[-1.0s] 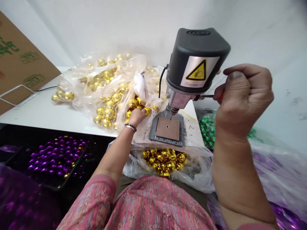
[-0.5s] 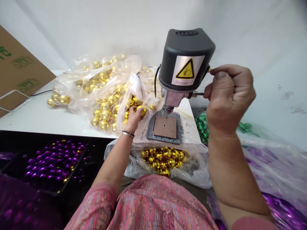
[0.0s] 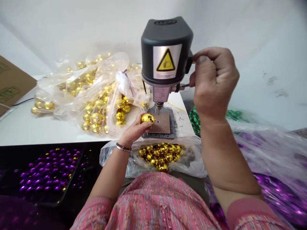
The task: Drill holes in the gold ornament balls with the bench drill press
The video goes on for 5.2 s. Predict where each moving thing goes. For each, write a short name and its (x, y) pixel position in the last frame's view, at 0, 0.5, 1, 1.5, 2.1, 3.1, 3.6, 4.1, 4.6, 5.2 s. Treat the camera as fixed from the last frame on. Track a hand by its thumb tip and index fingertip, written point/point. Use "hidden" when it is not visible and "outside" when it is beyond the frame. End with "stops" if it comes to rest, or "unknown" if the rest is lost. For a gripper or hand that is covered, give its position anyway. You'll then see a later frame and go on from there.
gold ornament ball: (148, 119) (154, 118) (159, 118) (159, 118) (159, 119) (156, 154) hidden hidden hidden hidden
gold ornament ball: hidden hidden hidden hidden hidden (119, 118) (117, 117) (131, 120) (148, 120) (155, 118)
drill press lever with red knob: (188, 85) (187, 76) (187, 76) (188, 89) (184, 95) (186, 88) (185, 89) (187, 89) (187, 88) (188, 78)
left hand: (152, 121)/(149, 114) (157, 121)/(153, 114) (160, 124)/(159, 113) (161, 125)/(159, 113) (162, 125)/(161, 114) (150, 139)/(152, 125) (120, 126)/(120, 126) (136, 123)/(131, 113) (150, 120)/(150, 116) (159, 121)/(155, 113)
right hand: (201, 53)/(191, 58) (199, 27)/(196, 35) (204, 23)/(199, 33) (195, 80)/(187, 71) (185, 100)/(181, 95) (196, 64)/(188, 63) (198, 65)/(187, 64) (199, 67)/(188, 65) (198, 65)/(188, 66) (198, 35)/(189, 38)

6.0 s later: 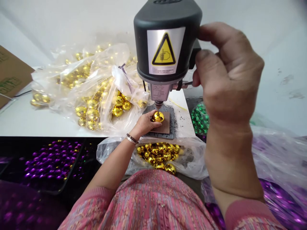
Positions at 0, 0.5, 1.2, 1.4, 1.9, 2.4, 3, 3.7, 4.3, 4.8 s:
gold ornament ball: hidden hidden hidden hidden hidden hidden hidden hidden (115, 103) (135, 137)
drill press lever with red knob: (191, 82) (186, 93) (183, 97) (184, 98) (187, 89) (191, 76) (194, 70) (196, 62) (195, 63) (193, 65)
left hand: (161, 124)/(158, 111) (161, 124)/(159, 112) (160, 124)/(158, 113) (160, 125)/(159, 113) (159, 127)/(157, 114) (155, 155)/(157, 139) (158, 137)/(151, 122) (140, 121)/(138, 111) (122, 109)/(119, 99) (127, 139)/(134, 130)
right hand: (200, 52)/(194, 30) (191, 95)/(205, 59) (186, 103)/(195, 83) (185, 105)/(192, 89) (198, 66)/(198, 51) (198, 29)/(193, 35) (201, 11)/(202, 28) (196, 14)/(197, 28) (198, 18)/(187, 28) (191, 22)/(184, 31)

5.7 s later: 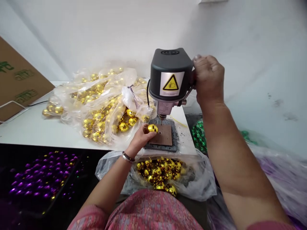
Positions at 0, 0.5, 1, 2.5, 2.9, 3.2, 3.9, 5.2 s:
gold ornament ball: (153, 130) (157, 129) (161, 130) (162, 130) (162, 130) (162, 130) hidden hidden
gold ornament ball: (123, 127) (123, 127) (123, 127) (123, 127) (123, 127) (123, 127) hidden (157, 127)
drill press lever with red knob: (189, 93) (190, 91) (190, 91) (186, 111) (184, 112) (188, 105) (187, 105) (189, 105)
left hand: (156, 132)/(151, 126) (161, 132)/(158, 130) (163, 135)/(162, 125) (163, 136)/(162, 126) (164, 136)/(162, 126) (163, 138)/(163, 128) (129, 127)/(132, 123) (161, 131)/(154, 124)
right hand: (195, 56)/(190, 67) (194, 54)/(193, 67) (194, 54)/(190, 67) (189, 113)/(193, 103) (186, 119)/(187, 113) (197, 93)/(192, 90) (199, 89)/(191, 87) (198, 88)/(189, 92)

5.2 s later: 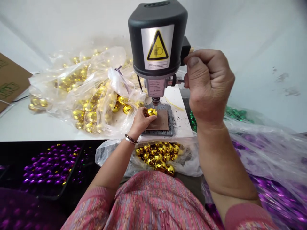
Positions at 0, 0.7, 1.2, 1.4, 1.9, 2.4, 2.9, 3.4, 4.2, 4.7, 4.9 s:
gold ornament ball: (152, 113) (157, 115) (156, 115) (156, 116) (155, 116) (155, 116) (146, 131) hidden hidden hidden hidden
gold ornament ball: (128, 109) (128, 109) (128, 109) (128, 109) (128, 109) (128, 109) (128, 109) (133, 115) (142, 123) (149, 117) (152, 116)
drill press lever with red knob: (183, 81) (183, 81) (180, 86) (178, 87) (179, 89) (180, 85) (180, 83) (178, 84) (187, 69) (184, 67) (184, 68)
left hand: (156, 116)/(149, 110) (159, 121)/(156, 109) (159, 123)/(158, 109) (159, 122)/(157, 110) (160, 123)/(157, 109) (159, 123)/(156, 111) (151, 137)/(152, 124) (117, 118)/(117, 114) (145, 128)/(140, 118) (152, 120)/(148, 113) (154, 119)/(152, 114)
right hand: (193, 54)/(183, 63) (191, 52)/(182, 64) (185, 82)/(182, 77) (185, 85)/(182, 79) (183, 93)/(184, 87) (189, 80)/(185, 77) (196, 60)/(188, 63) (195, 64)/(186, 63) (193, 17)/(192, 30) (195, 4)/(198, 21) (196, 4)/(198, 22)

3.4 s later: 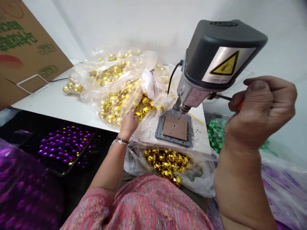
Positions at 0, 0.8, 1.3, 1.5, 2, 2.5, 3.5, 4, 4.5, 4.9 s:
gold ornament ball: (159, 116) (166, 126) (171, 121) (174, 121) (177, 121) (177, 121) (177, 122) (175, 125) (166, 149) hidden
drill press lever with red knob: (225, 98) (234, 85) (229, 82) (229, 82) (229, 83) (230, 96) (220, 105) (230, 95) stops
left hand: (138, 115)/(138, 111) (166, 132)/(161, 120) (172, 125)/(168, 118) (175, 125)/(172, 119) (178, 128)/(177, 115) (178, 128)/(177, 115) (179, 128)/(178, 117) (176, 133)/(177, 119) (165, 139)/(167, 126) (139, 114)/(143, 109)
right hand: (256, 82)/(243, 79) (261, 37)/(256, 49) (263, 25)/(264, 41) (266, 24)/(265, 42) (267, 24)/(265, 42) (248, 86)/(259, 62) (221, 113)/(223, 104) (265, 70)/(246, 72) (263, 75)/(247, 74) (261, 78)/(245, 78)

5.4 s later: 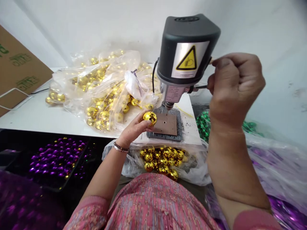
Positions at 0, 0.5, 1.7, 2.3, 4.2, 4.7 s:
gold ornament ball: (150, 118) (159, 118) (166, 119) (166, 120) hidden hidden
drill press lever with red knob: (203, 87) (203, 75) (202, 89) (199, 96) (201, 88) (202, 88)
left hand: (150, 120)/(150, 111) (162, 118)/(159, 115) (168, 124)/(166, 115) (168, 125)/(165, 113) unknown
right hand: (222, 59)/(213, 65) (219, 23)/(221, 39) (210, 78)/(210, 58) (199, 99)/(200, 90) (218, 65)/(208, 71) (215, 69)/(206, 74)

